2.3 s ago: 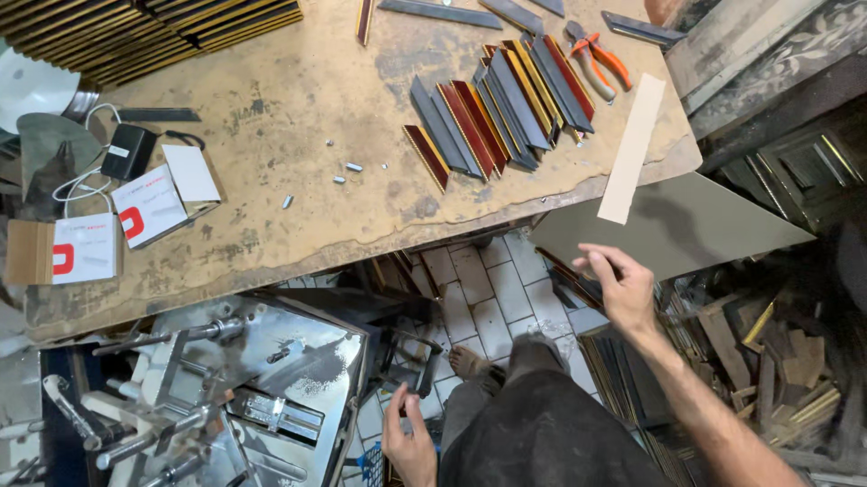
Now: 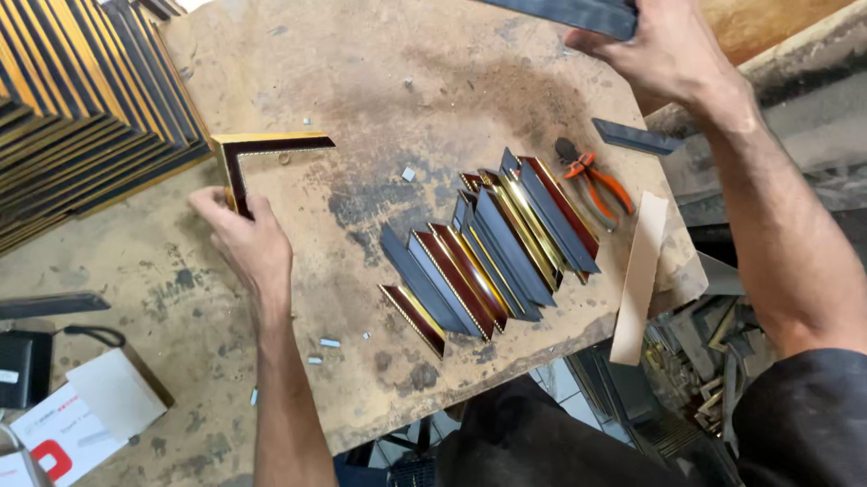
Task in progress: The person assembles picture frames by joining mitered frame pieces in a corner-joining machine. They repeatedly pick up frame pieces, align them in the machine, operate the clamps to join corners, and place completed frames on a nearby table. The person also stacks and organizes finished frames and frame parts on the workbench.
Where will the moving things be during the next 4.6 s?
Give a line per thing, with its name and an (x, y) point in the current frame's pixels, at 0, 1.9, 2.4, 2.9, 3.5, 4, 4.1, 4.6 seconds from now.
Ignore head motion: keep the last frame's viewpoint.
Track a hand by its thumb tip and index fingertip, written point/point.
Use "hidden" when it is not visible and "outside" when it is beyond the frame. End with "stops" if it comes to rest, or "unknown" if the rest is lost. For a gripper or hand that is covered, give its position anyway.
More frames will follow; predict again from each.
red and gold L-shaped frame corner: (237, 146) (562, 327) (564, 311) (564, 311) (564, 311) (564, 311) (564, 311) hidden
long gray moulding strip: (569, 12) (533, 336) (517, 313) (499, 289) stops
right hand: (586, 62)/(606, 30) (551, 341)/(552, 333) (568, 328)/(580, 311) (577, 441)/(576, 436) outside outside outside (558, 437)/(549, 431)

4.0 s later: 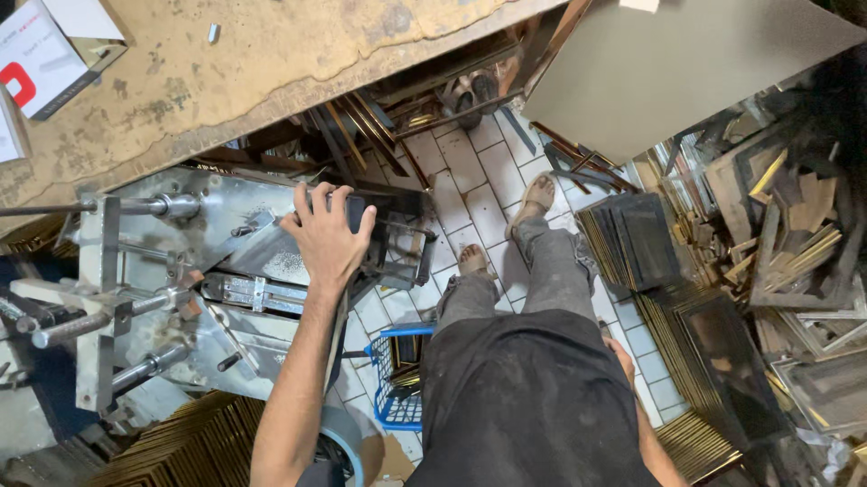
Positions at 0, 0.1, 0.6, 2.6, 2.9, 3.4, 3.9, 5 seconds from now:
red and gold mitered frame piece: hidden hidden hidden (355, 254) (258, 327) (241, 297) (247, 300) (279, 272)
red and gold mitered frame piece: hidden hidden hidden hidden (315, 201) (283, 238) (261, 241) hidden
left hand: (372, 211)/(348, 193) (372, 213)/(348, 194) (371, 218)/(348, 202) (359, 253)/(345, 252) (281, 336)/(266, 339) (262, 300)/(239, 307) (264, 322)/(262, 326) (256, 283)/(254, 285)
right hand: (593, 327)/(594, 321) (605, 320)/(602, 317) (557, 211)/(549, 214) outside (343, 192)/(321, 192) (329, 232)/(299, 226) (312, 244)/(275, 215) (642, 143)/(665, 124)

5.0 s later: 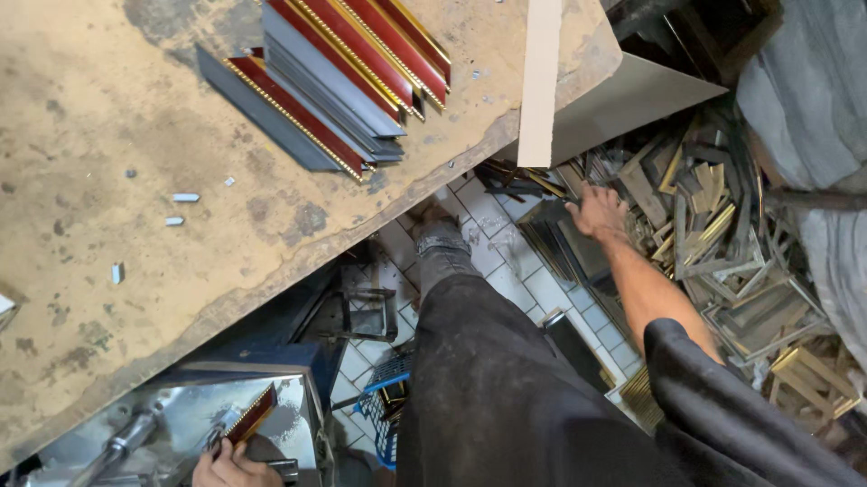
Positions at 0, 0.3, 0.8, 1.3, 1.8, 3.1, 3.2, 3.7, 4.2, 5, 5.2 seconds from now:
red and gold mitered frame piece: (249, 419) (252, 413) (320, 477) (330, 430) (301, 457) (212, 478) (214, 476) (212, 468) outside stops
red and gold mitered frame piece: hidden hidden hidden hidden (360, 234) (204, 426) (206, 425) (198, 434) (208, 438) stops
red and gold mitered frame piece: hidden hidden hidden hidden hidden hidden hidden hidden (210, 97) (286, 121) (287, 120)
red and gold mitered frame piece: hidden hidden hidden hidden hidden hidden hidden hidden hidden (368, 2) outside
left hand: (229, 443)/(227, 446) (220, 444)/(227, 450) (339, 481)/(334, 475) (358, 427)/(350, 426) (335, 462)/(321, 451) (252, 467)/(228, 480) (253, 465)/(230, 476) (252, 463)/(234, 471) (289, 439)/(271, 438) (322, 151)/(318, 116) (307, 110)/(310, 95)
right hand: (562, 198)/(577, 173) (570, 169)/(567, 163) (485, 116)/(479, 104) unknown

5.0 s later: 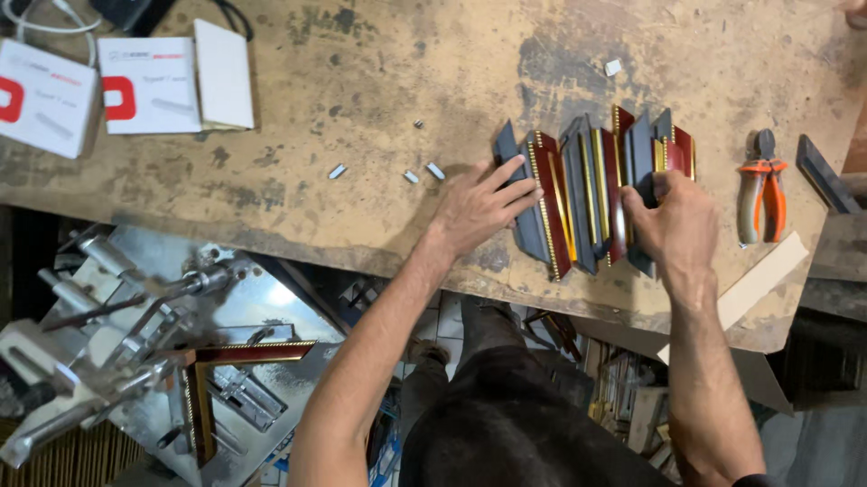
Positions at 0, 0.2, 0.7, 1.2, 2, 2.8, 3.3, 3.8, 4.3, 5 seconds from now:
red and gold mitered frame piece: (198, 409) (198, 409) (198, 409) (198, 409) (255, 404) (256, 414) (264, 430) (274, 447) (256, 464) (219, 432)
red and gold mitered frame piece: (252, 353) (252, 353) (252, 353) (252, 353) (286, 372) (303, 372) (326, 375) (218, 354) (226, 353) (346, 360)
red and gold mitered frame piece: (520, 192) (529, 197) (264, 451) outside (205, 405) (192, 375) (224, 383) (245, 329) (241, 332) (330, 465)
red and gold mitered frame piece: (642, 176) (703, 204) (349, 465) (307, 377) (289, 348) (259, 313) (274, 320) (348, 373) (334, 393) (273, 458)
left hand: (503, 218)/(528, 199) (531, 193)/(547, 189) (305, 436)/(301, 394) outside (237, 411)/(225, 412) (230, 385)/(208, 378) (297, 384)/(272, 362) (232, 392)/(213, 392) (231, 378)/(215, 370) (221, 438)/(204, 432)
right hand: (624, 193)/(651, 182) (713, 195)/(720, 182) (384, 431)/(378, 422) (322, 405)/(305, 371) (315, 360)/(300, 354) (273, 335)/(264, 326) (278, 344)/(276, 336) (298, 323)/(283, 313) (269, 336)/(255, 324) (329, 386)/(342, 347)

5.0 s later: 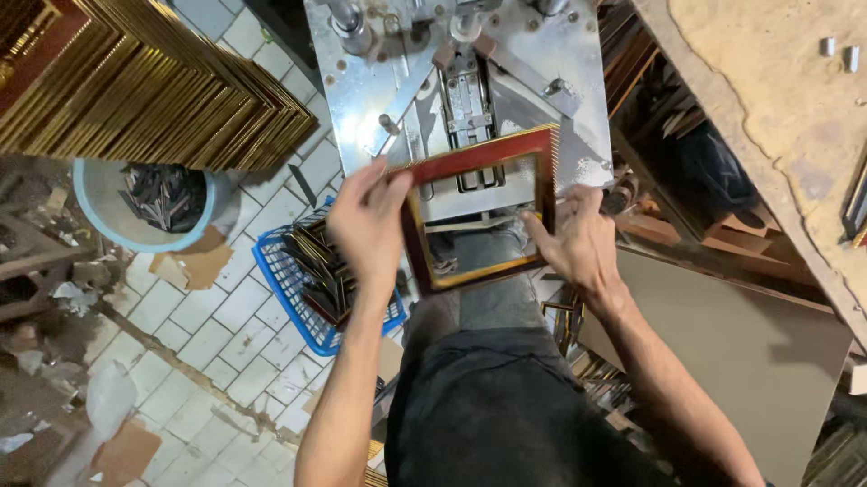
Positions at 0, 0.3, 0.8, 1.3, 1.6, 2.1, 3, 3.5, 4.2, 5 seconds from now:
red and gold mitered frame piece: (474, 154) (519, 105) (512, 76) (711, 183) outside stops
red and gold mitered frame piece: (547, 196) (544, 215) (515, 224) (631, 262) (815, 42) stops
red and gold mitered frame piece: (488, 275) (472, 246) (451, 235) (571, 308) outside stops
red and gold mitered frame piece: (412, 237) (429, 142) (431, 116) (507, 214) outside stops
red and gold mitered frame piece: hidden hidden hidden outside outside outside (429, 95) (428, 99) (416, 119) (416, 119)
red and gold mitered frame piece: hidden hidden hidden hidden hidden outside (492, 92) (490, 91) (506, 102) (506, 102)
left hand: (405, 175)/(385, 159) (431, 182)/(414, 160) (429, 135)/(416, 114) (523, 263)/(517, 234) (734, 238)/(788, 234) (809, 159)/(828, 155) (424, 140)/(413, 115) (425, 139)/(415, 120) (338, 153)/(317, 138) (826, 211)/(817, 156)
right hand: (523, 206)/(565, 180) (534, 174)/(546, 151) (503, 113)/(513, 101) (629, 267)/(656, 253) (866, 203)/outside outside (509, 126)/(511, 101) (502, 125)/(506, 102) (816, 139)/outside (837, 191)/(832, 168)

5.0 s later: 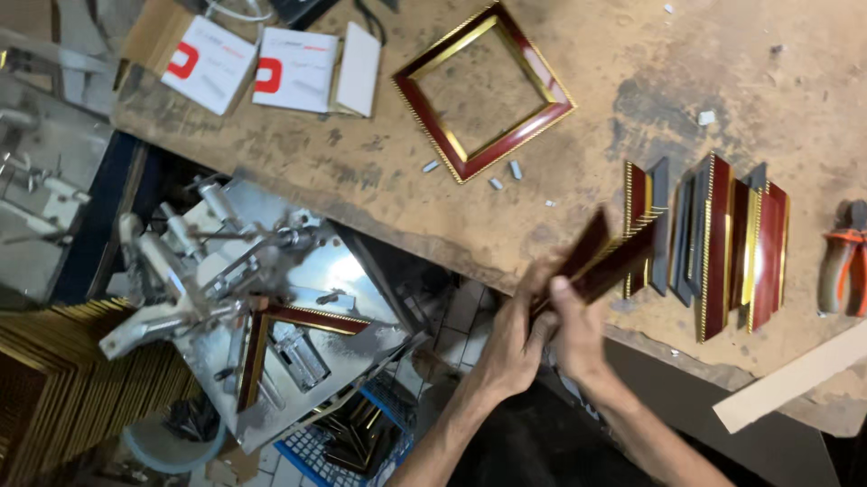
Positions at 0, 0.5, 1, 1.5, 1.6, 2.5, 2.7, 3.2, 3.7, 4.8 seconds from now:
red and gold mitered frame piece: (253, 357) (253, 357) (253, 357) (280, 383) (291, 375) (292, 384) (292, 384) (292, 386) (280, 398) (301, 433)
red and gold mitered frame piece: (316, 319) (316, 319) (316, 319) (336, 341) (344, 340) (346, 344) (346, 344) (365, 364) (350, 378) (263, 359)
red and gold mitered frame piece: (580, 257) (389, 439) (295, 449) (269, 356) (277, 343) (279, 316) (277, 317) (266, 337) (296, 345) (310, 319)
red and gold mitered frame piece: (620, 260) (399, 394) (306, 314) (331, 328) (341, 307) (317, 290) (318, 290) (299, 290) (381, 387) (360, 413)
left hand: (544, 312)/(528, 263) (388, 446)/(387, 437) (310, 480)/(287, 466) (270, 392)/(252, 382) (283, 381)/(265, 371) (290, 343)/(276, 334) (286, 343)/(275, 333) (347, 370)/(342, 350) (328, 386)/(324, 369) (274, 402)/(235, 418)
right hand: (564, 278)/(564, 252) (407, 424)/(372, 421) (342, 318)/(310, 305) (368, 337)/(358, 328) (369, 322)/(366, 311) (342, 305)/(331, 294) (344, 304)/(332, 294) (342, 315)/(322, 301) (344, 346)/(328, 327) (345, 320)/(326, 289)

